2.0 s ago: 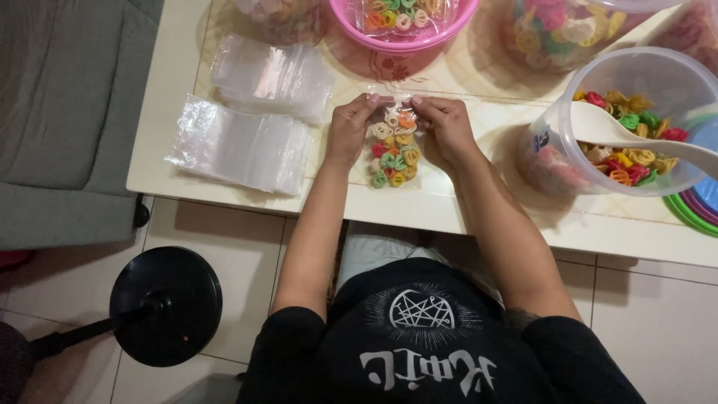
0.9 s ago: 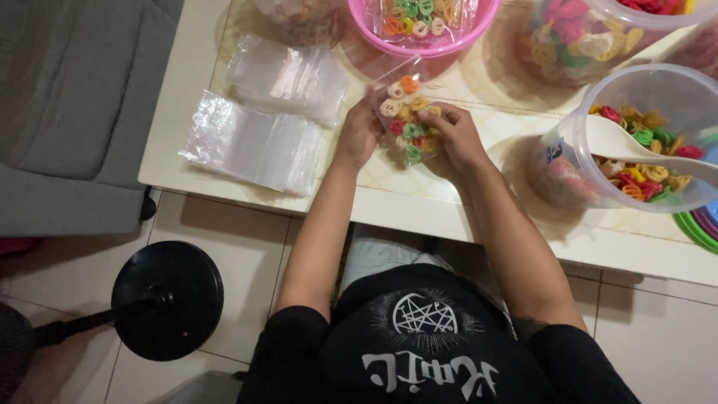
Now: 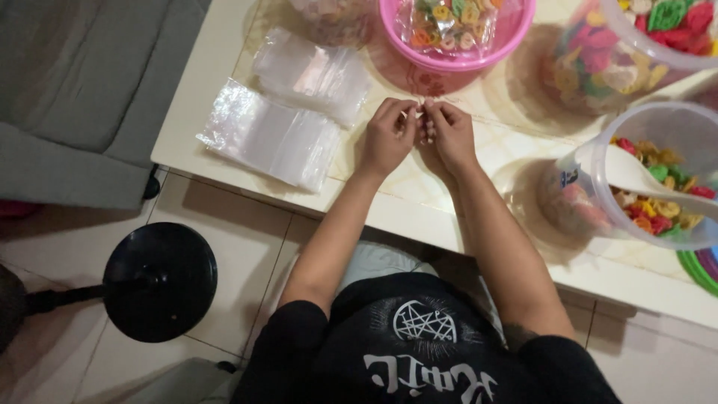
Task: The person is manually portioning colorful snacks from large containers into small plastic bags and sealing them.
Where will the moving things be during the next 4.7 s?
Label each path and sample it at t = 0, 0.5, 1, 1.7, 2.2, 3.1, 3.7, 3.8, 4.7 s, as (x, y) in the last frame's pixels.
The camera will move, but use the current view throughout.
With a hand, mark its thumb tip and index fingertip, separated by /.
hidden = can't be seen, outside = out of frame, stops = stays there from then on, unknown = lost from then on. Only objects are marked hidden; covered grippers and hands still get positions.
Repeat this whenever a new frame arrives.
small clear plastic bag: (313, 75) (308, 74) (340, 49) (439, 131) (437, 132) (429, 130) stops
left hand: (414, 111)/(418, 105) (337, 96)/(330, 97) (357, 83)/(360, 78) (444, 159)/(453, 90) (459, 166)/(449, 95) (444, 154)/(437, 93) (442, 151)/(431, 89) (444, 158)/(432, 86) (431, 152)/(438, 90)
right hand: (430, 101)/(421, 112) (420, 102)/(412, 114) (421, 105)/(414, 119) (439, 121)/(436, 123) (428, 128)/(437, 133) (426, 126)/(442, 114) (427, 125)/(442, 111) (434, 124)/(442, 113) (437, 121)/(444, 116)

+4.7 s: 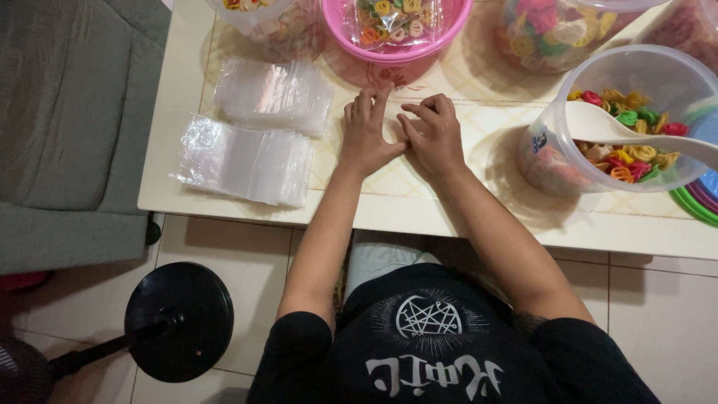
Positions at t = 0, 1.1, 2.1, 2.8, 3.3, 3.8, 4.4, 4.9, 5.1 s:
white plastic spoon: (623, 134) (623, 134) (623, 134) (623, 134) (616, 141) (589, 125) (628, 111) (592, 131) (613, 122)
left hand: (402, 146)/(393, 85) (408, 145)/(400, 97) (408, 147)/(402, 97) (413, 142)/(394, 91) stops
right hand: (399, 115)/(405, 108) (395, 116)/(402, 110) (396, 122)/(403, 123) (426, 147)/(429, 139) (699, 111)/outside (638, 102)/(653, 80) (653, 116)/(661, 112) (617, 127)/(619, 127) (635, 121)/(647, 128)

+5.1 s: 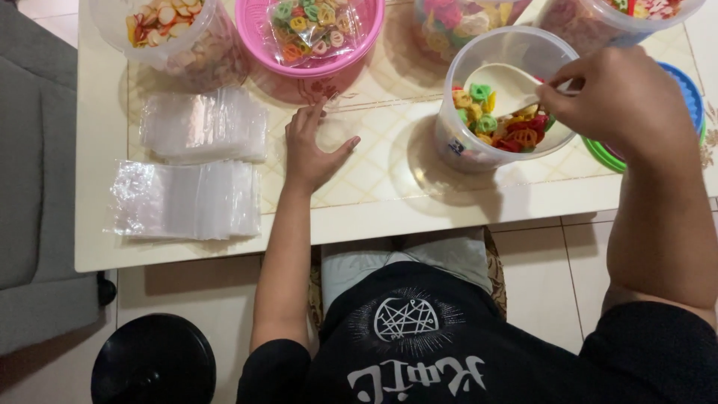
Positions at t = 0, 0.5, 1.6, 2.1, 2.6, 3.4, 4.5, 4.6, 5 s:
small clear plastic bag: (332, 134) (333, 133) (345, 142) (338, 141) (336, 133) (345, 134) stops
white plastic spoon: (527, 93) (529, 104) (441, 90) (485, 39) (513, 88) (537, 83) (541, 90) (547, 84) (538, 75)
yellow snack piece: hidden (477, 114) (393, 95) (330, 153) (325, 148) (331, 150) stops
tan snack piece: hidden hidden hidden hidden hidden (484, 91) (499, 89) (499, 89) (487, 69)
left hand: (357, 140)/(328, 97) (357, 141)/(327, 98) (368, 154)/(336, 110) (365, 152)/(327, 105) (361, 144)/(324, 103) (369, 151)/(332, 105) stops
right hand: (544, 90)/(556, 94) (543, 104)/(556, 106) (455, 89)/(468, 86) (498, 42)/(506, 36) (526, 88)/(533, 89) (551, 82)/(568, 82) (560, 86)/(579, 92) (566, 80)/(584, 82) (554, 74)/(570, 76)

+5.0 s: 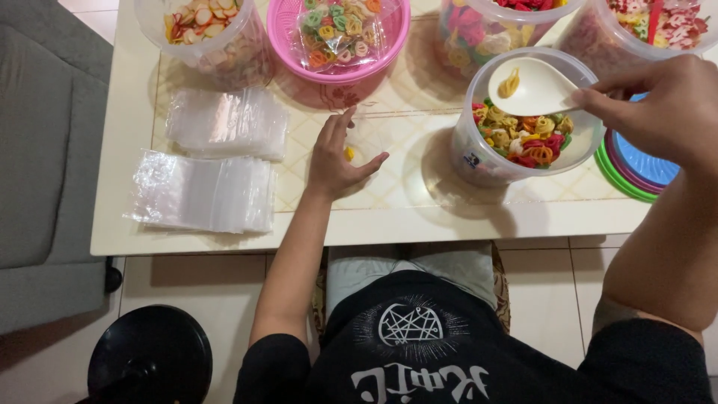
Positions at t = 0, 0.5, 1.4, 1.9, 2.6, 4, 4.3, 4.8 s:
white plastic spoon: (558, 93) (418, 105) (536, 104) (544, 103) (459, 90) (533, 110) (553, 90) (437, 100)
tan snack piece: (508, 84) (367, 140) hidden hidden hidden hidden hidden hidden
red snack piece: hidden hidden (494, 99) (499, 99) (407, 96) (351, 148) stops
green snack piece: hidden hidden hidden hidden hidden (488, 114) (502, 87) (393, 116)
right hand: (574, 92)/(589, 96) (434, 107)/(445, 115) (549, 103)/(559, 112) (561, 104)/(574, 109) (475, 87)/(480, 90) (549, 111)/(565, 120) (568, 93)/(584, 100) (455, 101)/(462, 103)

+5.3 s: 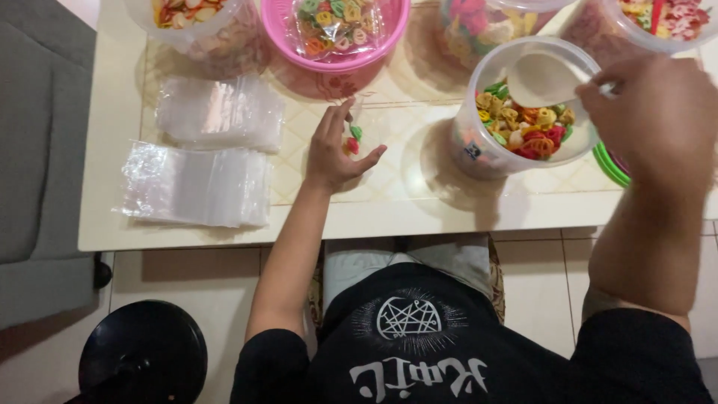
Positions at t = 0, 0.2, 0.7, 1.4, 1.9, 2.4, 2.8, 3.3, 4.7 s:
white plastic spoon: (564, 84) (532, 96) (546, 95) (434, 94) (574, 75) (529, 105) (539, 93) (448, 89) (529, 104)
tan snack piece: hidden hidden (496, 96) (390, 114) hidden hidden hidden hidden hidden
orange snack piece: hidden hidden hidden hidden hidden (485, 114) (489, 95) (398, 100) (362, 132)
right hand: (583, 89)/(598, 81) (548, 99)/(555, 98) (560, 98)/(574, 109) (452, 98)/(461, 100) (588, 80)/(602, 79) (537, 103)/(552, 106) (555, 94)/(570, 103) (457, 93)/(469, 103) (547, 107)/(559, 110)

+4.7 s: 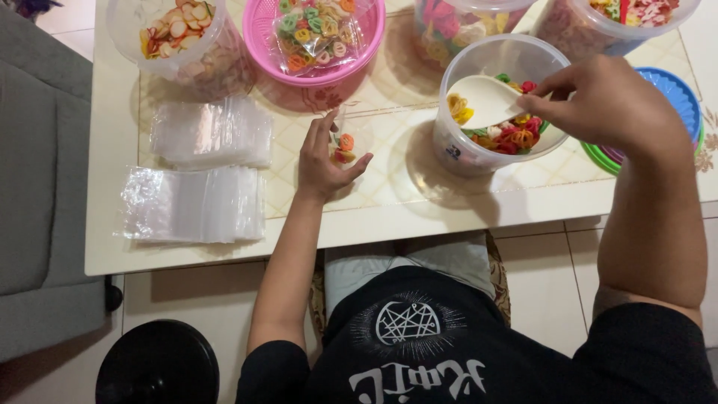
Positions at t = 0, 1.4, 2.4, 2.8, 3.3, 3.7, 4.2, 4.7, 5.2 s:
white plastic spoon: (506, 103) (405, 104) (500, 108) (500, 77) (411, 85) (516, 88) (498, 105) (519, 121) (518, 84)
yellow snack piece: (464, 114) (363, 124) (350, 151) stops
tan snack piece: hidden hidden (461, 116) (459, 80) (345, 144) hidden hidden hidden hidden
tan snack piece: hidden hidden hidden hidden hidden hidden hidden (468, 126) (467, 77)
right hand: (523, 105)/(536, 106) (420, 103)/(434, 112) (508, 108)/(526, 115) (516, 81)/(535, 88) (427, 87)/(436, 90) (530, 90)/(543, 81) (508, 103)/(525, 107) (529, 120)/(548, 128) (535, 84)/(550, 92)

